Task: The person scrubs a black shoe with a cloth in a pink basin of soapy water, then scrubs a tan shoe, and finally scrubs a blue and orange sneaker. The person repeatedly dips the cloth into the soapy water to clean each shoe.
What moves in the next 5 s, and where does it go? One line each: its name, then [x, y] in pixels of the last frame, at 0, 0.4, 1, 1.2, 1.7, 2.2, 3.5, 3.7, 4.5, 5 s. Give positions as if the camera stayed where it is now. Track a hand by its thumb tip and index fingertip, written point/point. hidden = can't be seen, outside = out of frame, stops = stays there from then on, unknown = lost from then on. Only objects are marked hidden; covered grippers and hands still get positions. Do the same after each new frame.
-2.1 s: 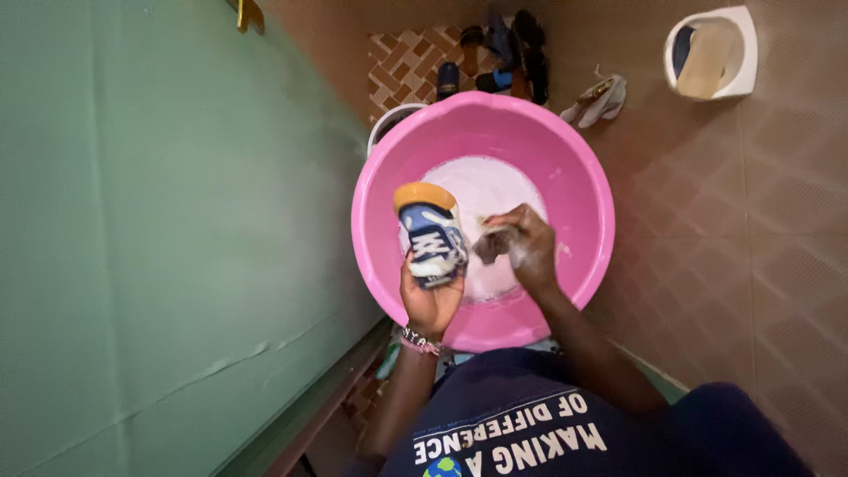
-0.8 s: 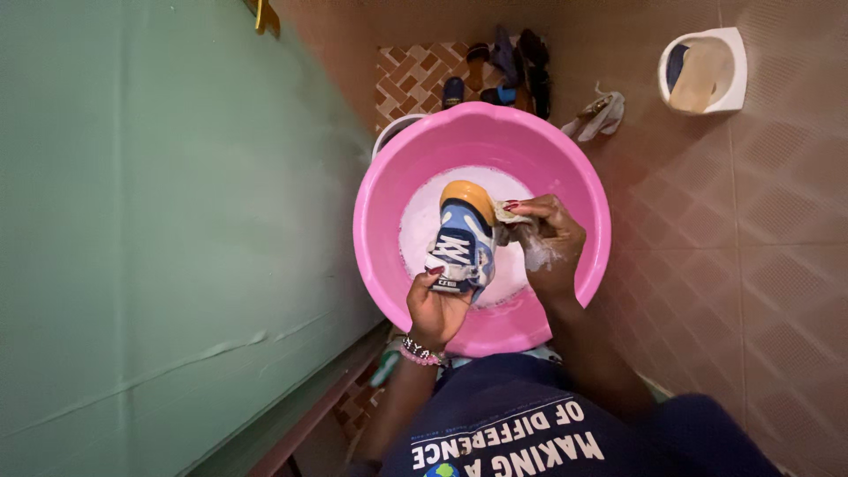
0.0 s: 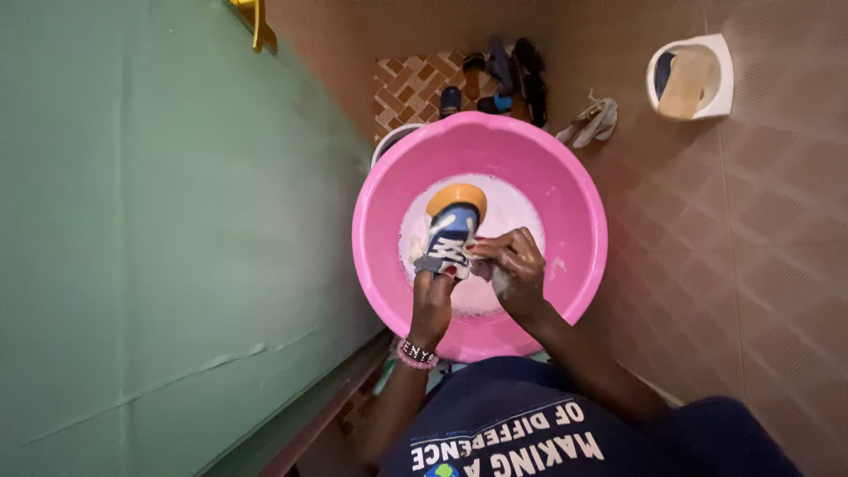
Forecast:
blue and orange sneaker: [452, 233] [463, 231] [454, 236] [447, 239] [427, 239] [431, 231] [449, 253] [452, 254] [432, 274] [430, 278]
beige cleaning cloth: [481, 260] [459, 261] [446, 264] [463, 263] [494, 242] [485, 249] [508, 223] [484, 240] [484, 221] [451, 259]
left hand: [448, 273]/[462, 268] [458, 272]/[467, 258] [456, 281]/[460, 267] [443, 282]/[445, 266] [432, 281]/[425, 255] [418, 289]/[425, 239] [475, 288]/[481, 274] [416, 262]/[449, 245] [475, 288]/[469, 275] [472, 289]/[467, 272]
right hand: [476, 261]/[475, 252] [464, 266]/[457, 259] [453, 270]/[447, 266] [457, 261]/[458, 263] [507, 239]/[497, 235] [493, 247]/[492, 246] [521, 216]/[518, 211] [492, 234]/[489, 232] [453, 266]/[442, 274] [456, 268]/[449, 265]

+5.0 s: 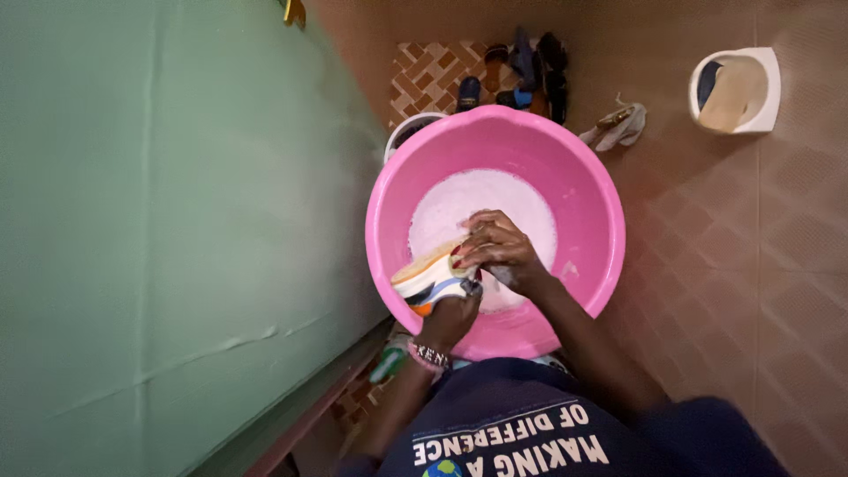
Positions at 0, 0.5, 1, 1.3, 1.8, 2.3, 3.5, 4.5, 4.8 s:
blue and orange sneaker: [437, 273] [444, 267] [468, 260] [466, 252] [441, 260] [433, 294] [438, 307] [480, 252] [477, 243]
beige cleaning cloth: [464, 257] [495, 250] [514, 236] [491, 249] [487, 245] [496, 266] [491, 282] [542, 234] [530, 237]
left hand: [480, 288]/[475, 270] [457, 285]/[459, 276] [439, 261]/[454, 247] [440, 252]/[460, 240] [419, 258]/[455, 239] [441, 265]/[477, 255] [423, 272]/[452, 259] [440, 259]/[460, 243] [437, 274]/[456, 233]
right hand: [468, 267]/[462, 263] [485, 275]/[489, 269] [494, 262]/[492, 261] [487, 270]/[481, 272] [481, 285]/[473, 266] [521, 315]/[502, 324] [504, 299]/[491, 303] [554, 235]/[554, 217] [546, 230]/[545, 214]

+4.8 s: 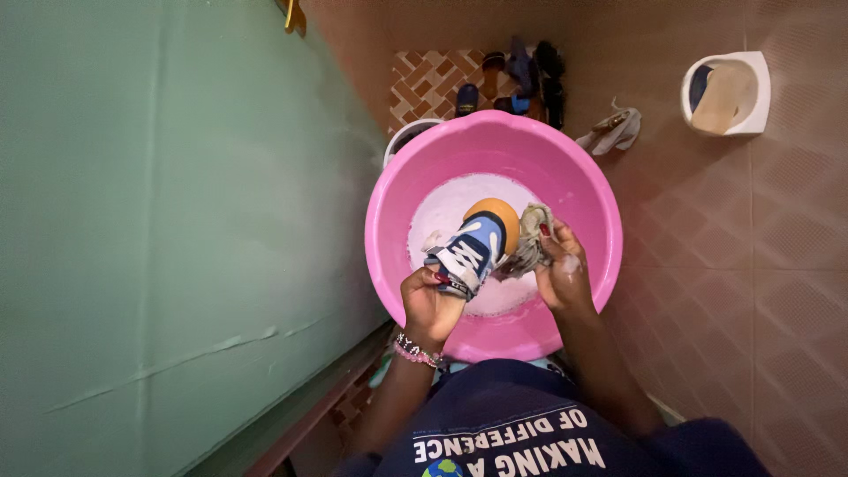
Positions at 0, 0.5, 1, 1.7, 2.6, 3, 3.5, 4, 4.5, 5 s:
blue and orange sneaker: [474, 248] [470, 243] [455, 230] [448, 231] [440, 221] [425, 235] [433, 242] [437, 240] [422, 232] [463, 207]
beige cleaning cloth: [529, 241] [504, 268] [490, 276] [458, 300] [501, 265] [483, 275] [493, 268] [495, 258] [510, 256] [508, 274]
left hand: [435, 278]/[454, 239] [431, 275]/[453, 242] [434, 263]/[445, 238] [458, 270]/[469, 261] [432, 248]/[441, 227] [405, 250]/[418, 233] [424, 250]/[435, 232] [432, 255]/[441, 238] [414, 245]/[427, 225] [446, 255]/[471, 243]
right hand: [544, 234]/[543, 219] [520, 248]/[511, 235] [511, 258]/[503, 244] [465, 299]/[466, 298] [496, 255]/[497, 242] [474, 274]/[476, 265] [483, 272]/[484, 264] [482, 260]/[488, 255] [504, 259]/[509, 241] [507, 244]/[502, 216]

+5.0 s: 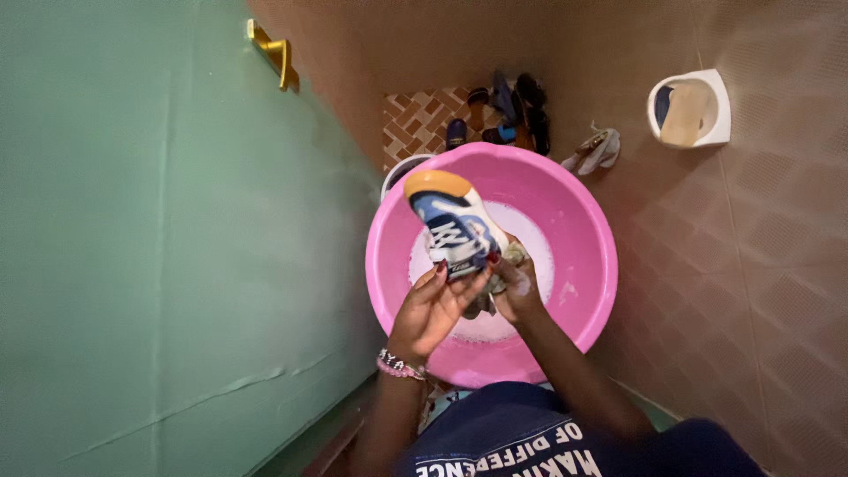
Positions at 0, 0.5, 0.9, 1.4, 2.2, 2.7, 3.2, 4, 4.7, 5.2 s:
blue and orange sneaker: [454, 228] [433, 237] [425, 242] [432, 264] [454, 199] [400, 80] [400, 80] hidden hidden hidden
beige cleaning cloth: [494, 282] [481, 311] [456, 277] [479, 263] [428, 213] stops
left hand: [439, 273]/[462, 260] [431, 248]/[430, 221] [426, 240]/[417, 226] [433, 253]/[431, 248] [433, 210]/[445, 202] [425, 185]/[427, 177] [461, 279]/[467, 274] [503, 365]/[511, 360] [521, 423]/[511, 394] [496, 353]/[495, 343]
right hand: [497, 259]/[491, 233] [485, 252]/[470, 262] [459, 277]/[472, 261] [488, 258]/[487, 251] [474, 219]/[468, 214] [415, 161]/[411, 142] [464, 281]/[456, 267] [503, 379]/[511, 351] [515, 409]/[525, 379] [510, 336]/[519, 322]

